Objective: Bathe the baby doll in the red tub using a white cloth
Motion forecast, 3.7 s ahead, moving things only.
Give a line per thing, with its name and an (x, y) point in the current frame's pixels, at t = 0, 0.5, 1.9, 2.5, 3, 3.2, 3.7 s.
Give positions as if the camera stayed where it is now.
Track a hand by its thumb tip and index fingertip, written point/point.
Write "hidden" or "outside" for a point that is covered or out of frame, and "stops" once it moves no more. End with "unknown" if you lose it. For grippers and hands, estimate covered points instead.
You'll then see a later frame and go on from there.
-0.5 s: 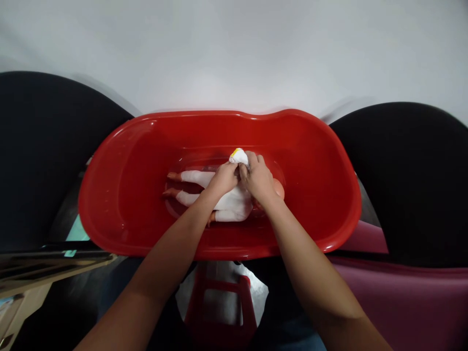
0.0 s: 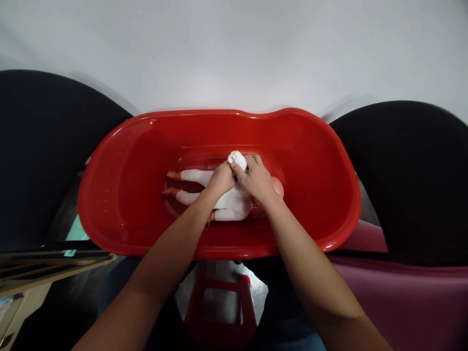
right hand: (234, 162)/(238, 163) (239, 162)/(237, 159) (240, 161)/(243, 161) (245, 157)/(243, 155) (238, 166)/(242, 161) stops

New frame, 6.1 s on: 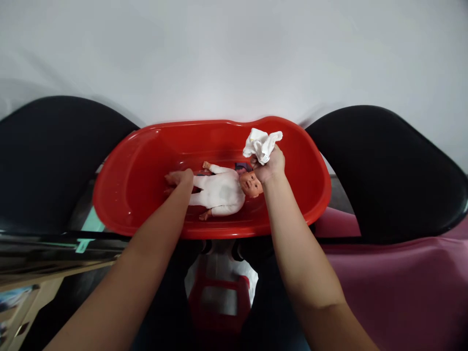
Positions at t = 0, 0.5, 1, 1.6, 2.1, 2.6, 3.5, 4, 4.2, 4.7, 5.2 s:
white cloth with yellow print: (261, 144) (263, 146) (256, 150) (220, 165) (242, 153) (215, 163) (221, 158) (236, 153) (215, 164) (223, 166) (222, 167)
right hand: (264, 142)/(264, 144) (268, 142)/(266, 145) (269, 143)/(263, 147) (222, 158)/(225, 165) (250, 149)/(246, 156) (213, 164)/(214, 154) (220, 153)/(223, 153) (241, 144)/(237, 144) (214, 163)/(214, 155) (221, 157)/(225, 166) (221, 159)/(224, 164)

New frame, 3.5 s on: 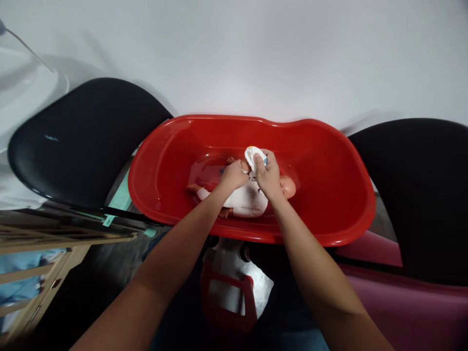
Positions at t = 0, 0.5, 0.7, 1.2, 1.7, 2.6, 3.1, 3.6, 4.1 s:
white cloth with yellow print: (254, 158) (271, 155) (248, 163) (253, 166) (252, 167) (251, 165) (255, 169) (253, 162) (263, 159)
right hand: (256, 152)/(256, 153) (280, 146)/(272, 145) (248, 162)/(246, 154) (255, 157)/(254, 166) (254, 159)/(253, 164) (255, 157)/(253, 160) (258, 153)/(255, 157) (250, 160)/(254, 152) (271, 149)/(262, 144)

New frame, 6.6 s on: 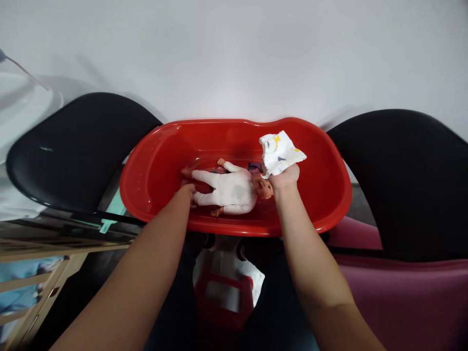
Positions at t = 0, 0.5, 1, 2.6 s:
white cloth with yellow print: (280, 153) (275, 154) (252, 152) (232, 170)
right hand: (285, 152)/(280, 142) (282, 146)/(271, 138) (257, 145)/(247, 150) (238, 156)/(238, 170)

